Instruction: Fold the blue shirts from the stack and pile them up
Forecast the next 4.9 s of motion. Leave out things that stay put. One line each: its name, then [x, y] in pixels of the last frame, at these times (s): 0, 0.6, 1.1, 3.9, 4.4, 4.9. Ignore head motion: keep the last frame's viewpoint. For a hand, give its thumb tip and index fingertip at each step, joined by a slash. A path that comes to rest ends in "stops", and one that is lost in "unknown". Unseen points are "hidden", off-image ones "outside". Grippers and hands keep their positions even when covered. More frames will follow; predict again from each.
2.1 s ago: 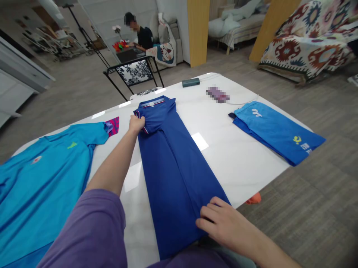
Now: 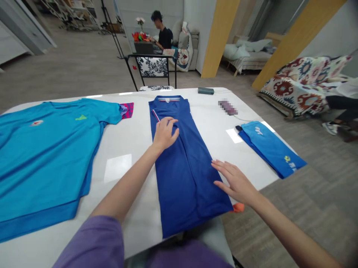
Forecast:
dark blue polo shirt: [182, 156] [185, 167] [187, 226] [264, 141] [263, 148] [249, 131]
left hand: [178, 131]/[178, 123] [170, 259]/[181, 246] outside [261, 128]/[253, 117] [274, 151]/[265, 135] [101, 199]/[96, 191]
right hand: [215, 181]/[211, 164] [237, 222]/[222, 214] outside [295, 118]/[302, 110] [267, 130]/[265, 125] [232, 132]/[231, 125]

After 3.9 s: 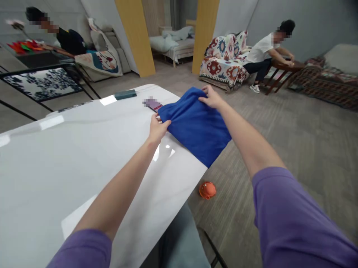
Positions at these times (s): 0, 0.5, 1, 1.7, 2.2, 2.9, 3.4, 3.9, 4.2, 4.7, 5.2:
turquoise T-shirt with green logo: outside outside outside outside outside outside outside [88, 209] [77, 195] outside outside
left hand: [171, 122]/[161, 113] [194, 139]/[184, 125] outside unknown
right hand: [198, 99]/[202, 89] [187, 118]/[187, 113] [139, 141]/[142, 132] outside outside outside [115, 139]/[121, 133] [97, 139]/[105, 127] [92, 131]/[100, 120] [132, 239]/[122, 213] [122, 257]/[116, 220]

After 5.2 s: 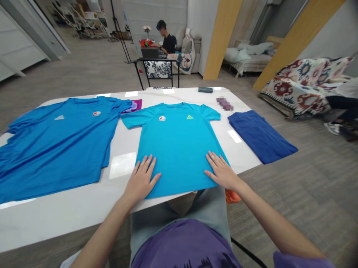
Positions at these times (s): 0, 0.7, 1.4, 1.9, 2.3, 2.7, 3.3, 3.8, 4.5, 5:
turquoise T-shirt with green logo: [179, 145] [175, 150] [171, 145] [172, 153] [174, 154] [175, 156] [176, 150] [176, 150] [177, 143] [177, 139]
left hand: [159, 175]/[157, 158] [147, 126]/[142, 119] [147, 125]/[141, 120] [146, 125]/[141, 120] [146, 124]/[141, 120] [145, 124]/[141, 120] [158, 173]/[158, 153] [152, 125]/[152, 117] [147, 102]/[143, 101] [125, 117]/[118, 118]
right hand: [206, 173]/[205, 155] [210, 110]/[212, 109] [181, 126]/[181, 127] [175, 120]/[177, 121] [203, 98]/[205, 100] [202, 110]/[206, 108] [202, 162]/[203, 145] [188, 124]/[190, 117] [177, 107]/[180, 103] [134, 189]/[146, 182]

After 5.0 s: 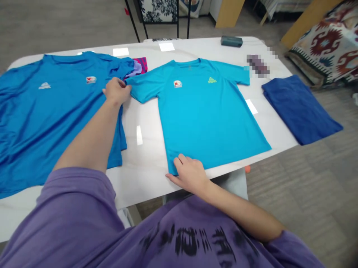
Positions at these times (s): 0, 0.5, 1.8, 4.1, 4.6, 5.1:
turquoise T-shirt with green logo: [204, 115] [211, 112] [216, 122] [229, 121] [223, 115] [212, 116]
right hand: [167, 176]/[176, 167] [200, 161]/[190, 155] [204, 62]/[205, 60] [272, 136]/[274, 139] [254, 142]/[253, 139] [244, 148]/[238, 147]

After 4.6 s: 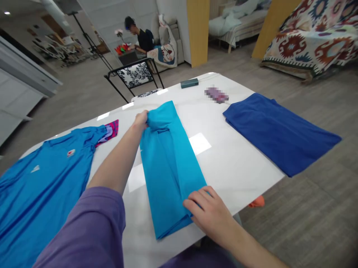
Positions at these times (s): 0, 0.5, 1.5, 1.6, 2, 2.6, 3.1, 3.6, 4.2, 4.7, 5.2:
turquoise T-shirt with green logo: [171, 165] [166, 166] [166, 162] [167, 164] [165, 164] [162, 173] [159, 196] outside [160, 170] [161, 166] [153, 185]
left hand: [150, 104]/[150, 110] [140, 121]/[132, 121] unknown
right hand: [193, 206]/[186, 207] [188, 213]/[178, 215] [184, 197]/[180, 184] [184, 196]/[180, 183] [181, 202]/[175, 185] [182, 231]/[177, 199] [211, 265]/[193, 248] outside [158, 141]/[160, 130] [163, 141]/[171, 135] [190, 141]/[192, 130]

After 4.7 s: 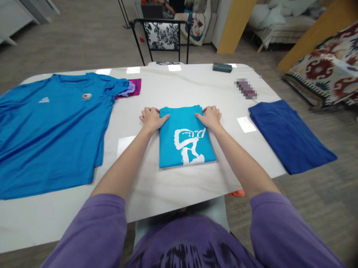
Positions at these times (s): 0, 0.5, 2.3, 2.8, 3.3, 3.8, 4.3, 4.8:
turquoise T-shirt with green logo: [186, 136] [225, 134] hidden hidden hidden [297, 137] stops
blue T-shirt with white logo: [53, 134] [53, 134] [57, 135] [64, 140] [55, 145] [85, 153] [173, 156] [185, 152]
left hand: [169, 115]/[159, 112] [218, 125]/[200, 115] [79, 188]/[68, 180] [56, 188]/[60, 181] [49, 194]/[34, 183] [107, 226]/[115, 221] [228, 195]/[223, 179] [160, 101]/[158, 95]
right hand: [197, 114]/[204, 111] [274, 110]/[263, 105] [191, 128]/[190, 124] [112, 95]/[112, 89] [101, 73]/[105, 72] [143, 67]/[143, 67] [220, 99]/[220, 97] [198, 101]/[201, 93]

